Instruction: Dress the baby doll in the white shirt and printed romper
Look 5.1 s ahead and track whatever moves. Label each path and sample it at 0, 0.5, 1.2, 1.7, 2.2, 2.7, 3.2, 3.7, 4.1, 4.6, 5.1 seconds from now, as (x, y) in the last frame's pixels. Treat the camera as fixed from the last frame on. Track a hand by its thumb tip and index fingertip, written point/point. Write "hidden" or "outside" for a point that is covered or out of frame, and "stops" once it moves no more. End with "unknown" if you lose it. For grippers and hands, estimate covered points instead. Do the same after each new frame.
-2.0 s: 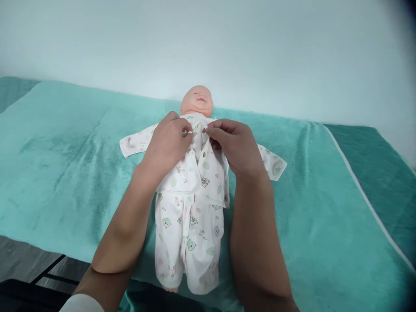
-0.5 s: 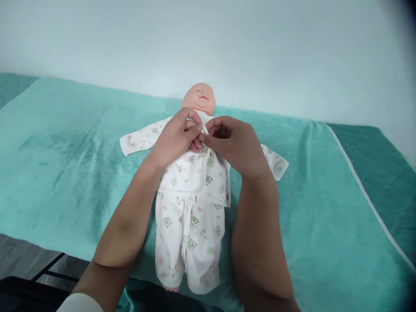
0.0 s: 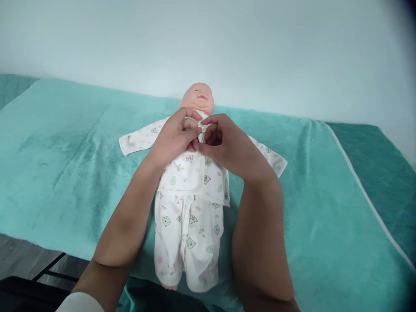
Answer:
left hand: (203, 132)/(202, 122) (200, 139)/(199, 139) (199, 157)/(197, 159) (199, 155)/(196, 156) (202, 155)/(197, 157) (201, 156)/(196, 156) (205, 159)/(197, 153) (201, 159)/(193, 150) (200, 160)/(193, 152) (199, 160)/(191, 150) (201, 157)/(193, 150)
right hand: (197, 148)/(201, 129) (203, 151)/(205, 155) (207, 162)/(214, 164) (211, 156)/(210, 160) (203, 154)/(208, 157) (200, 161)/(204, 155) (197, 165)/(204, 156) stops

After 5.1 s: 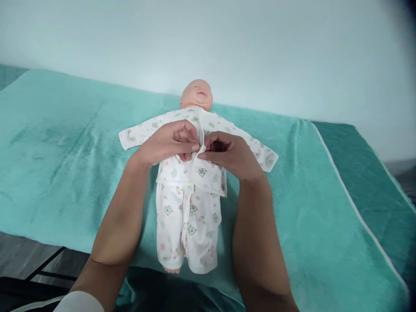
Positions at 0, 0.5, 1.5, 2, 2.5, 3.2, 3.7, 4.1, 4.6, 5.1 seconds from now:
white printed baby shirt: (196, 158) (197, 157) (197, 156) (197, 156) (198, 156) (197, 153) (196, 152) (196, 153) (196, 152) (191, 152)
left hand: (203, 148)/(195, 143) (205, 149)/(196, 141) (201, 148)/(196, 143) (200, 152)/(196, 145) (202, 148)/(198, 152) (195, 121)/(203, 114) (198, 126)/(204, 114) (198, 124)/(205, 115) (195, 124)/(203, 115) (141, 202)/(144, 186)
right hand: (197, 156)/(206, 150) (197, 154)/(207, 151) (199, 152)/(206, 148) (200, 154)/(204, 146) (205, 141)/(209, 143) (208, 129)/(204, 128) (203, 130)/(202, 117) (203, 130)/(200, 117) (202, 132)/(199, 115) (203, 170)/(211, 142)

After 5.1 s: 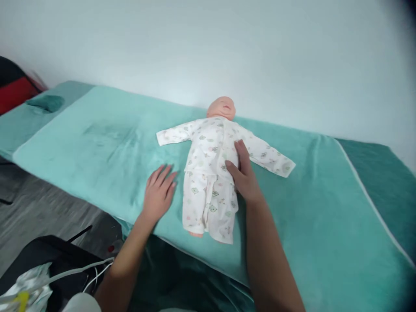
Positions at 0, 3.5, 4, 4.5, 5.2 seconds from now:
crumpled white cloth with teal print: (29, 290) (160, 280) (280, 238) (330, 220) (330, 220)
left hand: (172, 184)/(175, 172) (148, 277)/(153, 251) (165, 220)/(168, 210) (207, 131)/(213, 125) (219, 122)/(227, 118)
right hand: (225, 163)/(234, 142) (160, 256)/(175, 207) unknown

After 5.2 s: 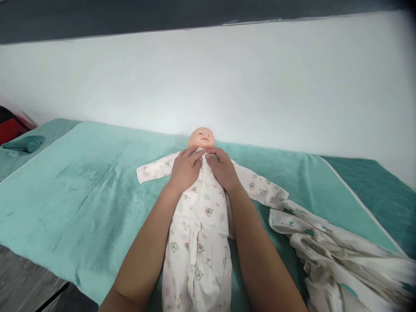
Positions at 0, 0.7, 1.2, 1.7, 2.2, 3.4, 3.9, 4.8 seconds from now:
left hand: (199, 157)/(208, 151) (200, 158)/(209, 153) (200, 162)/(206, 157) (198, 170)/(205, 166) (199, 170)/(206, 167) (203, 174)/(205, 171) (202, 170)/(204, 173) (200, 175)/(209, 176)
right hand: (208, 155)/(205, 153) (211, 153)/(210, 156) (212, 155)/(212, 155) (211, 168)/(209, 167) (208, 169)/(207, 163) (208, 172)/(208, 169) (208, 171)/(210, 171) (211, 174)/(207, 163)

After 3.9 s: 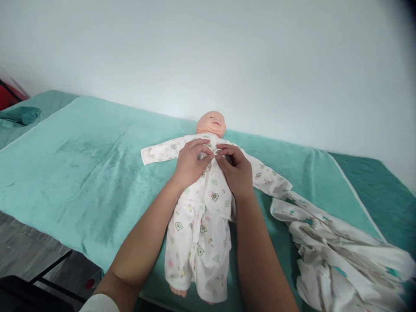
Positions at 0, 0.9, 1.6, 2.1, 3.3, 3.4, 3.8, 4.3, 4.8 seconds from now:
white printed baby shirt: (210, 177) (210, 176) (211, 176) (213, 176) (211, 179) (212, 179) (210, 177) (237, 175) (259, 173)
left hand: (211, 155)/(213, 158) (208, 159)/(218, 161) (211, 172)/(211, 173) (213, 170)/(212, 173) (217, 170)/(208, 171) (217, 166)/(205, 171) (204, 159)/(206, 156) (174, 148)/(173, 146) (172, 148)/(184, 138)
right hand: (217, 156)/(219, 156) (220, 159)/(218, 148) (214, 168)/(214, 166) (217, 171)/(214, 171) (221, 163)/(220, 171) (224, 158)/(223, 170) (223, 159)/(232, 162) (246, 160)/(252, 153) (230, 152)/(227, 142)

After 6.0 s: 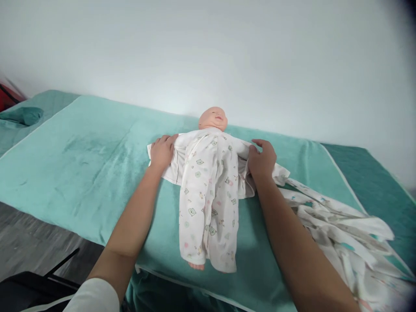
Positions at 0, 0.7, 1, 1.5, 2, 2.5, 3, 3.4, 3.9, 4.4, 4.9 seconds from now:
white printed baby shirt: (244, 169) (175, 167) (176, 166) (176, 166) (184, 165) (185, 166) (179, 166) (180, 166) (249, 175) (247, 183) (246, 173)
baby doll in printed romper: (211, 181) (211, 181) (213, 181) (213, 182) (223, 182) (224, 184) (216, 185) (216, 184) (215, 182) (210, 182) (202, 179)
left hand: (171, 144)/(178, 135) (172, 144)/(177, 136) (171, 144)/(177, 136) (171, 144)/(177, 136) (169, 145)/(177, 137) (172, 147)/(174, 134) (171, 147)/(171, 136) (172, 148)/(170, 136) (205, 148)/(213, 140) (251, 155)/(250, 150) (241, 147)/(243, 143)
right hand: (253, 146)/(251, 141) (178, 147)/(180, 140) (183, 148)/(184, 140) (182, 146)/(186, 141) (202, 138)/(203, 136) (198, 139)/(198, 135) (190, 136)/(187, 133) (245, 155)/(242, 144) (254, 158)/(253, 147) (254, 154)/(254, 148) (264, 155)/(257, 149)

